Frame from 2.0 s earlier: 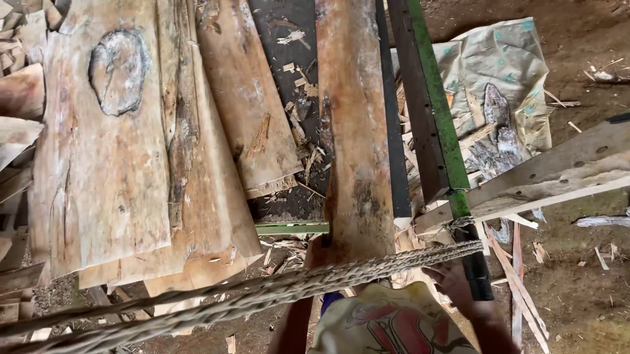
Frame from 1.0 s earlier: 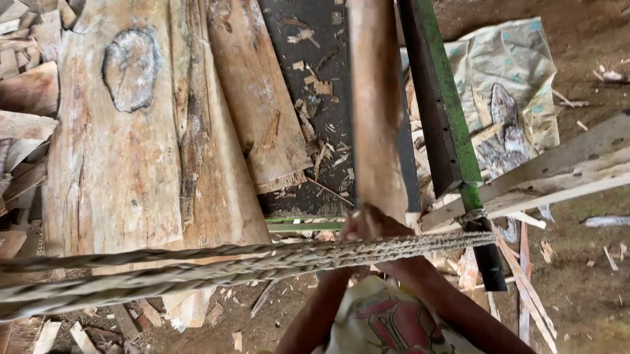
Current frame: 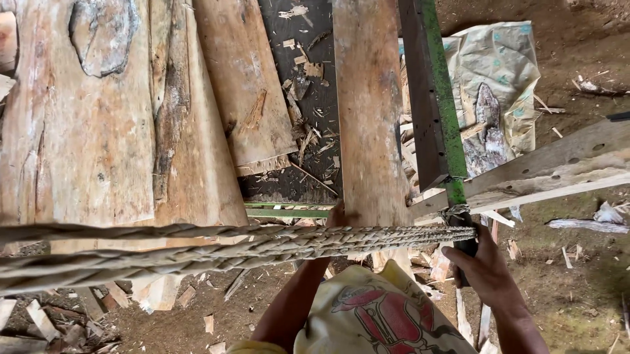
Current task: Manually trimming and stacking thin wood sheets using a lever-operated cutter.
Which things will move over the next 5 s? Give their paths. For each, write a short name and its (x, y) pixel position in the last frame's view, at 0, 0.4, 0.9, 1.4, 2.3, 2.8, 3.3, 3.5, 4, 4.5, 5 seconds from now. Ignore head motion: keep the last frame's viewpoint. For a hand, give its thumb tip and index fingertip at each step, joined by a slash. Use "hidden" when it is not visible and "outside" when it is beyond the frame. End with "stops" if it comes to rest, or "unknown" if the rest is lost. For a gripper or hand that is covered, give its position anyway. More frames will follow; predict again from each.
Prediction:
narrow wood veneer strip: (371, 118) (379, 111) (378, 120) (381, 127) (369, 104) (370, 116) (360, 126) (353, 132) (346, 123) (339, 113) (346, 104)
green cutter lever with blade: (438, 116) (440, 117) (434, 131) (434, 138) (431, 117) (431, 123) (414, 135) (434, 126) (427, 128) (440, 109) (440, 109)
left hand: (359, 206)/(347, 193) (367, 187)/(350, 171) (366, 185)/(362, 177) (368, 191)/(353, 176) (348, 205)/(351, 194) (359, 203)/(356, 201) (347, 226)/(345, 213) (340, 232)/(337, 218) (327, 226)/(323, 211) (324, 231)/(321, 216) (355, 215)/(367, 213)
right hand: (442, 247)/(453, 220) (445, 245)/(457, 222) (445, 247)/(457, 224) (447, 253)/(452, 235) (440, 249)/(452, 233) (444, 247)/(455, 227) (415, 247)/(427, 235) (441, 236)/(449, 222) (438, 253)/(450, 237) (469, 254)/(447, 239) (375, 261)/(381, 236)

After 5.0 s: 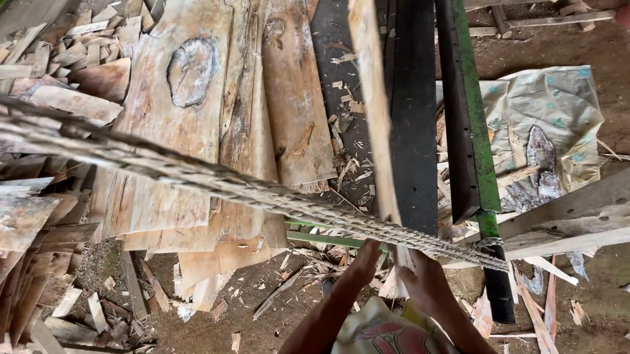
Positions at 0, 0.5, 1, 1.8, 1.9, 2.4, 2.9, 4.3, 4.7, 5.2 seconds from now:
narrow wood veneer strip: (376, 128) (350, 152) (362, 166) (364, 153) (362, 154) (362, 158) (362, 163) (358, 161) (364, 161) (369, 163)
left hand: (378, 229)/(391, 230) (342, 234)/(359, 229) (341, 194)/(340, 192) (334, 170)/(333, 162) (334, 169)/(332, 161) (331, 172)/(327, 163) (331, 160)/(333, 160) (326, 169)/(329, 169) (329, 159)/(329, 162) (311, 163)/(314, 169)
right hand: (393, 271)/(401, 250) (393, 275)/(408, 245) (412, 272)/(410, 263) (417, 276)/(414, 266) (417, 276)/(415, 268) (415, 273)/(414, 269) (455, 283)/(453, 279) (470, 318)/(466, 313) (467, 321)/(464, 317) (433, 300)/(432, 298)

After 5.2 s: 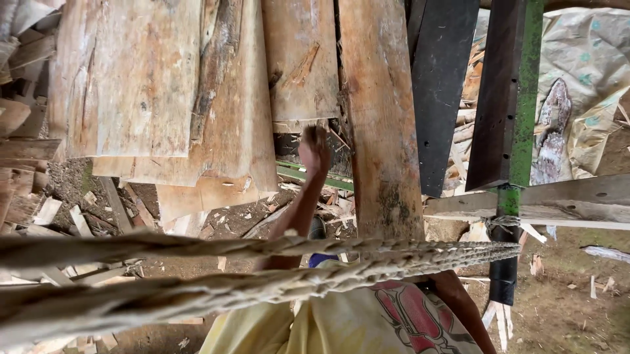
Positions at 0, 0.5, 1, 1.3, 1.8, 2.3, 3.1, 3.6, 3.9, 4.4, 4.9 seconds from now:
narrow wood veneer strip: (382, 128) (386, 134) (443, 157) (430, 151) (424, 147) (406, 144) (376, 131) (317, 113) (182, 155) outside outside
left hand: (319, 127)/(321, 133) (354, 223)/(356, 218) (392, 224)/(397, 209) (377, 219)/(379, 213) (375, 233)/(377, 232) (421, 254)/(423, 227) (342, 216)/(354, 213) (327, 238)/(328, 228) (203, 245)/(206, 230) (155, 250)/(150, 240) (183, 204)/(184, 195)
right hand: (427, 284)/(425, 280) (413, 280)/(410, 273) (430, 289)/(435, 275) (410, 292)/(413, 270) (409, 280)/(409, 257) (387, 281)/(382, 256) (393, 268)/(389, 260) (378, 266)/(376, 250) (310, 229)/(305, 213) (209, 251)/(208, 230) (261, 256)/(264, 246)

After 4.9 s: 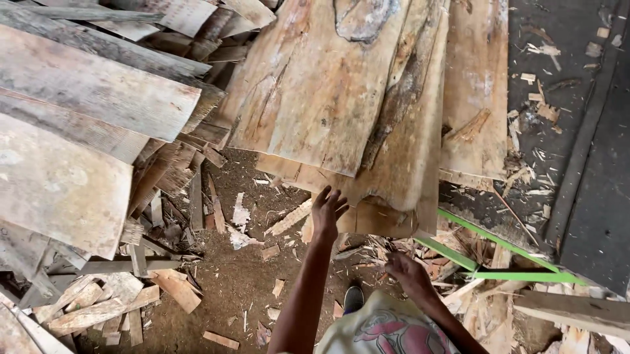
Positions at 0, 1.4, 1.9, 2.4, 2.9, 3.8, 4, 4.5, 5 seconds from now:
wide veneer sheet with knot holes: (315, 84) (323, 84) (318, 78) (325, 80) (322, 81) (326, 73) (359, 83) (394, 111) (383, 104)
left hand: (335, 192)/(327, 186) (295, 173)/(282, 168) (298, 170)/(276, 165) (294, 174)/(269, 169) (288, 173)/(266, 171) (290, 167)/(274, 166) (303, 176)/(286, 179) (284, 159)/(268, 153) (280, 167)/(266, 164)
right hand: (390, 265)/(388, 256) (367, 161)/(384, 155) (350, 141)/(377, 135) (355, 141)/(379, 136) (367, 124)/(381, 122) (368, 89)/(381, 96) (407, 126)/(413, 132) (449, 177)/(466, 173) (419, 199)/(438, 183)

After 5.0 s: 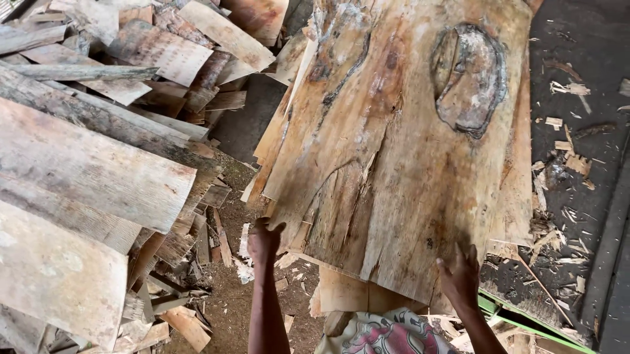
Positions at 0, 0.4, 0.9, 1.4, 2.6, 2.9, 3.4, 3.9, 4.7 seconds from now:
wide veneer sheet with knot holes: (399, 148) (394, 149) (464, 136) outside (468, 163) (469, 170) (469, 170) (469, 170) (460, 195)
left hand: (282, 227)/(266, 220) (282, 210)/(287, 211) (502, 280)/(499, 277) outside (343, 230)/(354, 217) (372, 262)/(368, 266) (415, 308)/(415, 311) (417, 293)/(407, 282) (373, 317)/(369, 302)
right hand: (439, 259)/(460, 240) (399, 288)/(420, 251) (403, 285)/(434, 254) outside (517, 353)/(523, 345) (450, 339)/(443, 328) outside/(454, 345) outside outside

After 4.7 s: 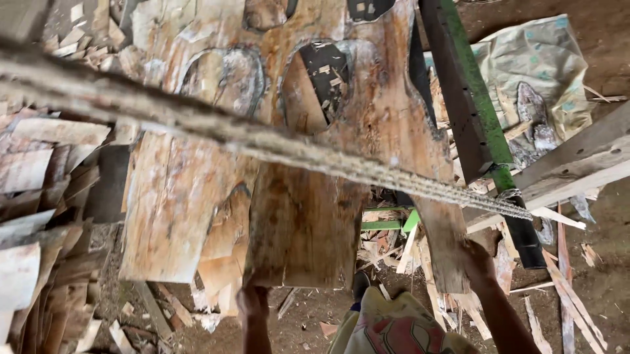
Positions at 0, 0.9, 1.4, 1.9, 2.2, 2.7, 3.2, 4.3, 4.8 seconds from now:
green cutter lever with blade: (471, 113) (471, 113) (471, 113) (471, 113) (471, 113) (455, 107) (441, 103) (427, 122) (446, 115)
wide veneer sheet with knot holes: (295, 148) (283, 161) (283, 165) (296, 158) (294, 150) (282, 146) (269, 146) (264, 164) (261, 156)
left hand: (255, 270)/(258, 263) (257, 281)/(261, 279) (282, 286)/(284, 282) (313, 272)/(317, 271) (315, 250)/(317, 249) (310, 242)/(311, 241) (314, 239)/(316, 239) (313, 233)/(316, 232) (315, 235)/(319, 241)
right hand: (459, 243)/(465, 239) (434, 251)/(436, 236) (445, 250)/(449, 237) (476, 245)/(473, 243) (474, 227)/(472, 218) (517, 201)/(487, 195) (465, 226)/(477, 198) (459, 242)/(466, 224) (478, 228)/(480, 208)

